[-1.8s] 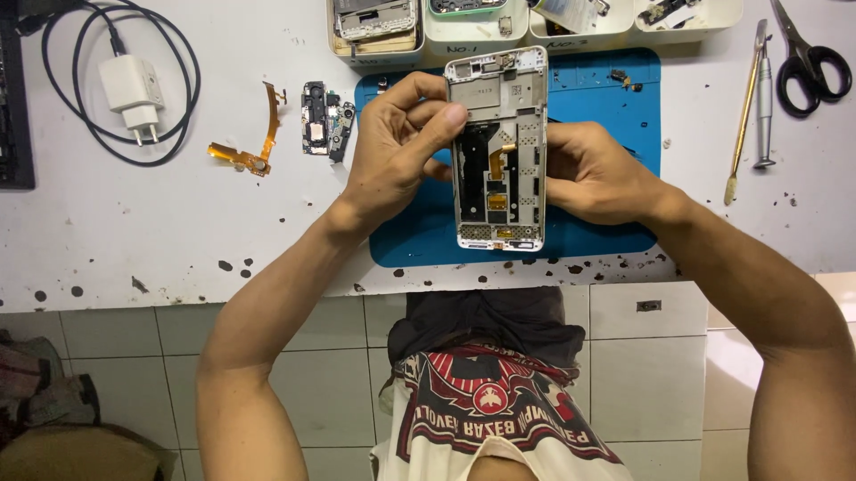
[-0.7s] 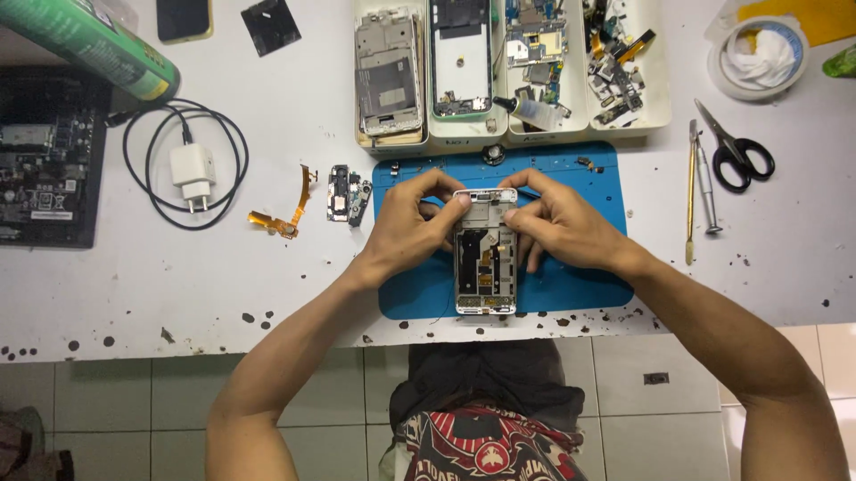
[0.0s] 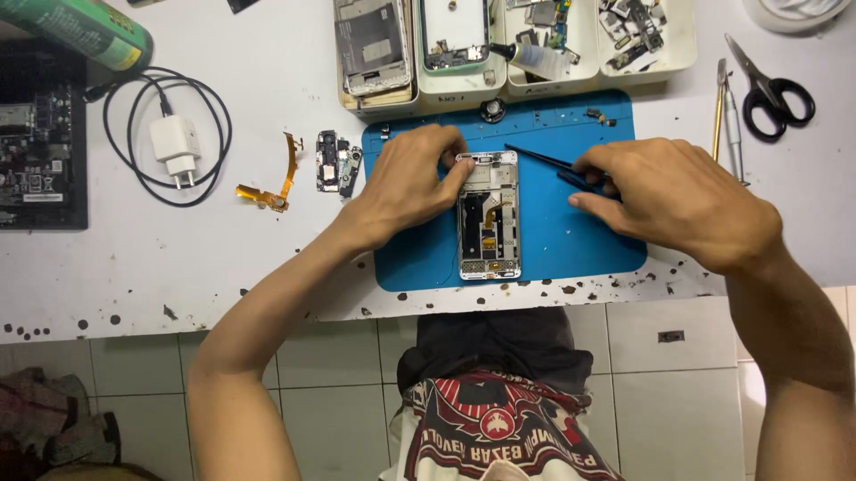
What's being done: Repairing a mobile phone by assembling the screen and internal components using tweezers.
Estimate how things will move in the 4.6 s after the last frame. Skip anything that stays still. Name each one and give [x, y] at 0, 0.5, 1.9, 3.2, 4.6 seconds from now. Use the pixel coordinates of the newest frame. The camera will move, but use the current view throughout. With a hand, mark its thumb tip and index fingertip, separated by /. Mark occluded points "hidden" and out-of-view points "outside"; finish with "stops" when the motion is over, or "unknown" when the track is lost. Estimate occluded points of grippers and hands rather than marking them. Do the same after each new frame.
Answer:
white phone frame with screen assembly: [488, 215] [484, 207] [489, 197] stops
black tweezers: [551, 160] [544, 151] [519, 119] stops
left hand: [470, 164]/[463, 162] [469, 151]/[450, 152] [460, 223]/[460, 169] [456, 210]/[459, 161] [290, 70]/[294, 64]
right hand: [575, 206]/[580, 172] [591, 189]/[589, 168] [518, 180]/[504, 153] [515, 183]/[514, 144] [558, 128]/[576, 120]

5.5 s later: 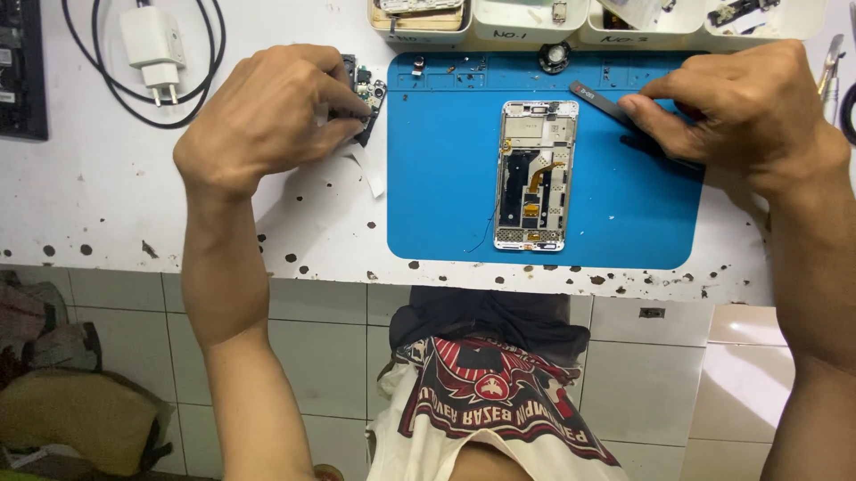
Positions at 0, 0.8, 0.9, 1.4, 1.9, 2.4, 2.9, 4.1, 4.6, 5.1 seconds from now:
left hand: [356, 121]/[363, 110] [389, 131]/[392, 122] [412, 135]/[408, 131] [445, 139]/[455, 131] [447, 140]/[466, 134] [447, 122]/[466, 113] [476, 151]/[505, 131] [431, 101]/[440, 111] [453, 115]/[476, 103] [454, 109]/[474, 98]
right hand: [625, 106]/[650, 95] [620, 105]/[644, 99] [619, 107]/[644, 101] [611, 114]/[643, 103] [588, 138]/[578, 119] [590, 143]/[573, 120] [596, 148]/[574, 122] [581, 144]/[571, 105] [566, 169]/[567, 103] [567, 170]/[567, 104]

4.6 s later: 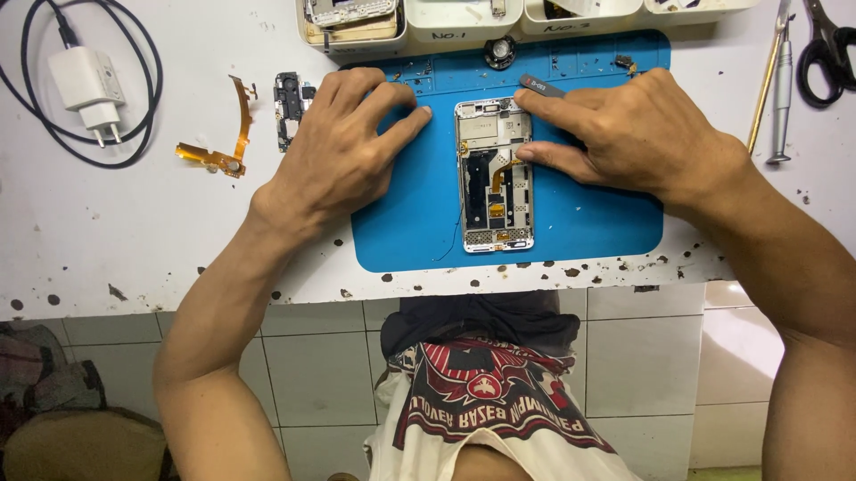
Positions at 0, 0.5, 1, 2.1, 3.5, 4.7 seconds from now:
black tweezers: [544, 88] [544, 88] [544, 88] [544, 88] [577, 123] [579, 115]
left hand: [403, 121]/[424, 107] [402, 116]/[421, 102] [433, 108]/[419, 105] [434, 142]/[458, 121] [447, 144]/[455, 122] [476, 193]/[493, 129]
right hand: [526, 163]/[519, 96] [527, 164]/[519, 96] [540, 141]/[525, 98] [563, 134]/[531, 104] [563, 127]/[549, 105] [564, 118]/[546, 97]

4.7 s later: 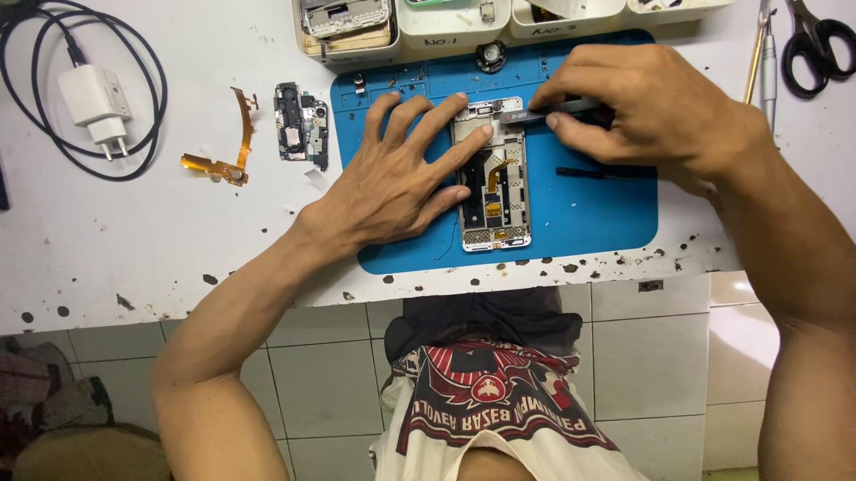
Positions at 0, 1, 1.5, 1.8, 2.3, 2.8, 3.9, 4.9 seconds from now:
black tweezers: [559, 110] [551, 120] [550, 122] [574, 78] [513, 108] [497, 126] [503, 113] [516, 101]
left hand: [471, 193]/[485, 131] [469, 194]/[481, 136] [457, 180]/[466, 122] [391, 108]/[400, 93] [383, 103]/[398, 97] [387, 104]/[400, 98] [407, 126]/[416, 120] [419, 124]/[409, 122]
right hand: [553, 118]/[535, 99] [553, 127]/[549, 107] [556, 128]/[543, 109] [571, 97]/[562, 81] [514, 115]/[506, 98] [503, 141]/[496, 128] [507, 123]/[502, 103] [517, 111]/[514, 92]

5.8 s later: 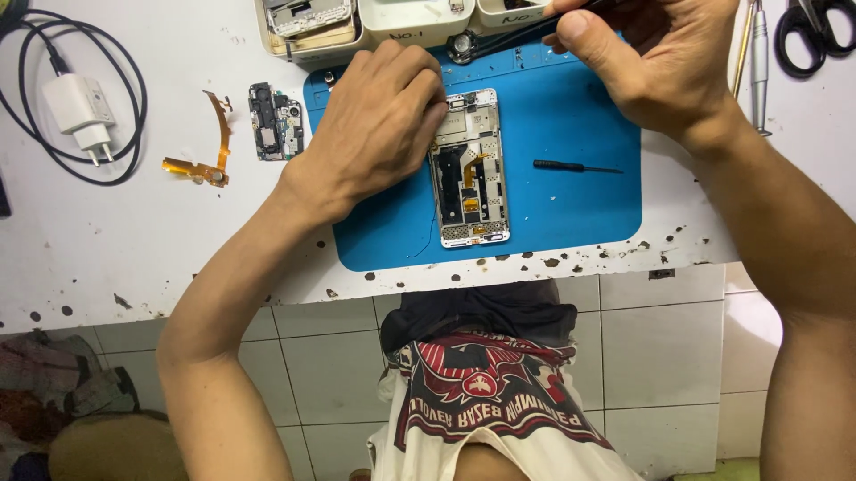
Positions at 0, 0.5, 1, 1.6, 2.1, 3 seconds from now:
black tweezers: [532, 31] [534, 33] [522, 65] [519, 64] [511, 83] [508, 63]
left hand: [445, 105]/[428, 98] [427, 102]/[430, 92] [436, 118]/[437, 101] [430, 115]/[426, 106] stops
right hand: [562, 19]/[561, 9] [563, 23]/[562, 13] [522, 68]/[519, 51] [518, 70]/[518, 51] [507, 99]/[505, 75] [479, 84]/[475, 63]

